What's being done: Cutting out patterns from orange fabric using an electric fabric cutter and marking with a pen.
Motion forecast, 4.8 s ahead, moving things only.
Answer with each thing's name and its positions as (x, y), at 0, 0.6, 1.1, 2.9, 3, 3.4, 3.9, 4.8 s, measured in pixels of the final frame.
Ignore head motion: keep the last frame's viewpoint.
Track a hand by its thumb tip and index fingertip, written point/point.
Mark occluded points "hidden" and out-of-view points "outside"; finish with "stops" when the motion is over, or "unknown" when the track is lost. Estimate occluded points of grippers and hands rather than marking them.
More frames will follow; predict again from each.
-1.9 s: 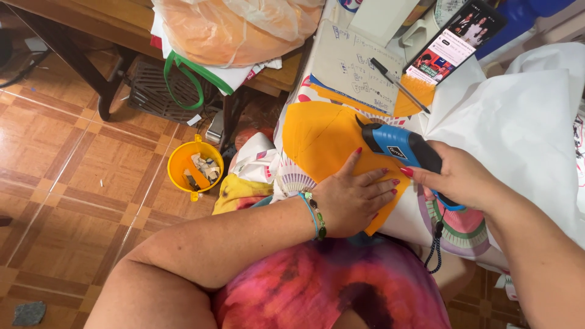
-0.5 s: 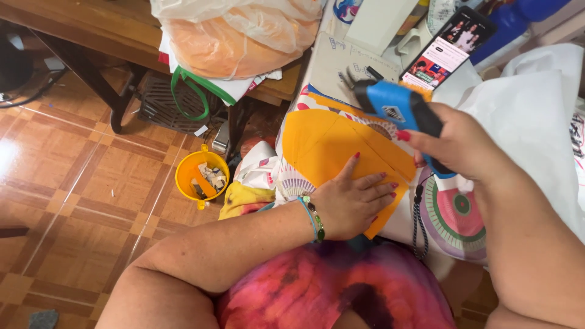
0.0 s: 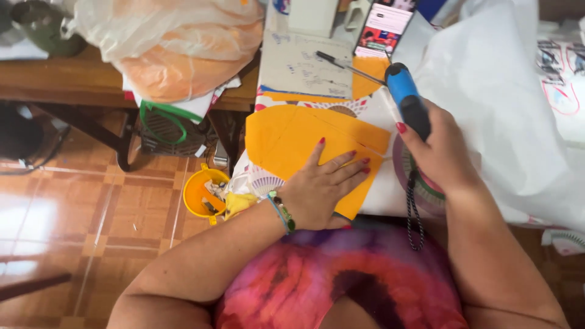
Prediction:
blue and black electric fabric cutter: (409, 102) (422, 133) stops
orange fabric pattern piece: (306, 151) (306, 151) (299, 151) (346, 163) (346, 163) (346, 163) (310, 143) (317, 149)
narrow orange fabric strip: (355, 130) (355, 130) (355, 130) (199, 209) (198, 209) (209, 193) stops
left hand: (349, 223)/(367, 172) (354, 229)/(367, 173) (356, 180)/(363, 152) (206, 207)/(201, 208) (203, 201)/(196, 204) (185, 178)/(184, 178) (330, 192)/(335, 160) (330, 183)/(328, 152)
right hand: (399, 128)/(416, 106) (417, 160)/(436, 125) (358, 200)/(356, 176) unknown

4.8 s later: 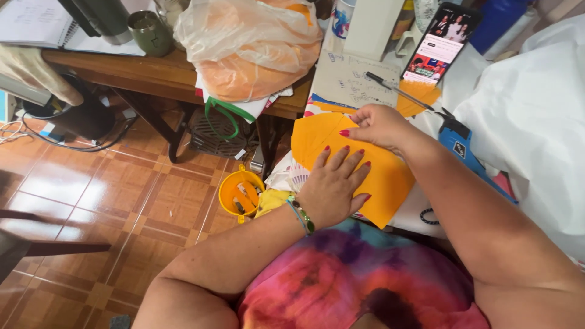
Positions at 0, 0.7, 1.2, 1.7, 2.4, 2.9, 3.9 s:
blue and black electric fabric cutter: (463, 152) (463, 152) (463, 152) (464, 160) (480, 228) (476, 228) (477, 220)
orange fabric pattern piece: (356, 164) (370, 170) (372, 169) (376, 165) stops
left hand: (368, 194)/(370, 165) (364, 187)/(383, 177) (378, 182)/(393, 180) (381, 187)/(396, 176) stops
right hand: (348, 134)/(353, 123) (395, 155)/(403, 160) (441, 181)/(452, 160) (463, 184)/(482, 156) (497, 262)/(505, 222) (490, 265)/(488, 224) (491, 228)/(477, 236)

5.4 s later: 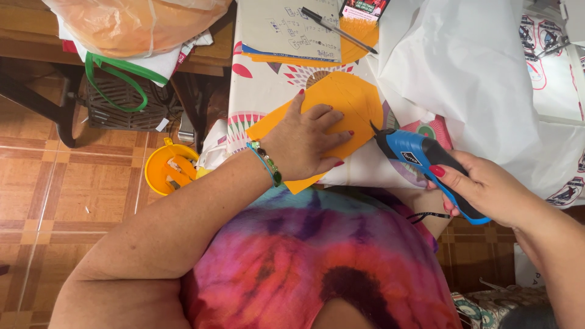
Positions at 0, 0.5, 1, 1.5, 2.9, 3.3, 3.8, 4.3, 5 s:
blue and black electric fabric cutter: (426, 164) (424, 159) (422, 156) (419, 152) (415, 152) (414, 152) (410, 148) (406, 143) (404, 140)
left hand: (340, 163)/(349, 134) (340, 163)/(352, 137) (340, 163)/(352, 140) (341, 163)/(354, 142) (338, 160)/(359, 142) stops
right hand: (436, 168)/(429, 179) (434, 161)/(431, 177) (433, 157)/(434, 175) (430, 151)/(428, 173) (426, 153)/(424, 168) (425, 152)/(424, 168) (420, 148)/(422, 168) (415, 144)/(417, 165) (414, 141)/(413, 160)

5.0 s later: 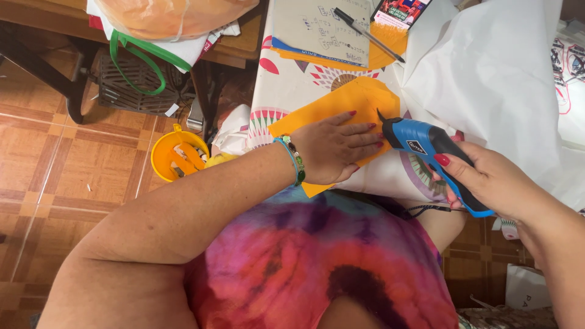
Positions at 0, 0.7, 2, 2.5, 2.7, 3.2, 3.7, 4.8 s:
blue and black electric fabric cutter: (431, 153) (426, 145) (407, 116) (401, 104) (412, 96) (435, 110) (442, 116) (442, 116)
orange fabric pattern piece: (340, 124) (340, 124) (336, 121) (333, 124) (335, 126) (324, 125) (324, 121) (327, 117)
wedge-shaped orange fabric offcut: hidden hidden hidden hidden (387, 104) (387, 104) (387, 104) (226, 171)
left hand: (359, 167)/(383, 147) (359, 167)/(383, 147) (360, 167)/(381, 146) (359, 167)/(381, 146) (359, 167)/(382, 147) (354, 159)/(375, 132) (351, 148)/(366, 120) (229, 166)/(240, 155)
right hand: (441, 155)/(436, 174) (432, 147)/(433, 171) (414, 118)/(412, 139) (407, 105)/(405, 128) (427, 94)/(412, 118) (425, 136)/(446, 107) (403, 132)/(414, 106) (343, 198)/(337, 137)

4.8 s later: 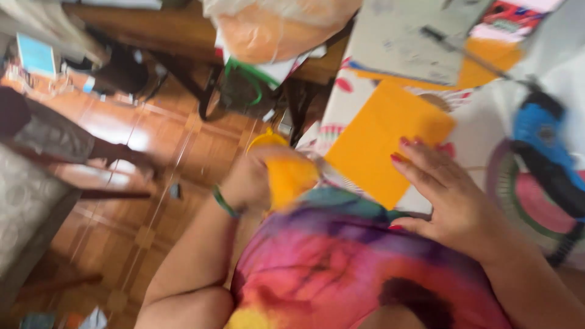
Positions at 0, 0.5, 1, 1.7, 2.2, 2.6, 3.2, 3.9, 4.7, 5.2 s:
orange fabric pattern piece: (388, 142) (412, 155) (409, 151) (384, 138) (385, 130) (390, 128) (396, 155) outside outside outside
wedge-shaped orange fabric offcut: (289, 178) (264, 181) (270, 156) stops
left hand: (291, 175)/(302, 166) (267, 183)/(266, 182) (267, 171)/(271, 163) (374, 215)/(390, 163) (388, 207)/(391, 164) (380, 195)/(390, 162) (381, 183)/(400, 169) outside outside outside
right hand: (395, 225)/(394, 163) (396, 196)/(394, 159) (386, 195)/(381, 156) (385, 210)/(380, 167) (392, 198)/(388, 161) (399, 195)/(393, 157) (426, 176)/(408, 156) outside outside (534, 190)/(495, 193)

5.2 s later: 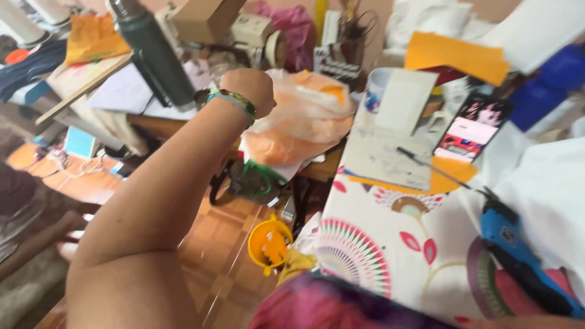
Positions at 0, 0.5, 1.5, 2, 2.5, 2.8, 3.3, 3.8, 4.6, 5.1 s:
translucent white plastic bag: (300, 117) (292, 121) (285, 118) (283, 118) (290, 121) (290, 122) (291, 122) (289, 122) stops
bundle of orange fabric pieces: (297, 133) (297, 133) (297, 133) (291, 120) (283, 122) (288, 118) (287, 119) (285, 114) (291, 112) (292, 111)
left hand: (274, 98)/(263, 91) (274, 126)/(278, 114) (273, 158)/(267, 160) (260, 133)/(260, 120) (259, 134)/(249, 132) (254, 133)/(247, 129) (259, 143)/(247, 134) (259, 129)/(254, 120) (264, 138)/(251, 136) (278, 135)/(274, 134)
right hand: (518, 289)/(486, 292) (362, 239)/(349, 221) (296, 162)/(304, 165) (275, 129)/(271, 108) (292, 124)/(287, 100) (271, 145)/(264, 113) (278, 125)/(270, 110) (271, 123)/(268, 109) (311, 90)/(312, 88) (318, 88)/(320, 87)

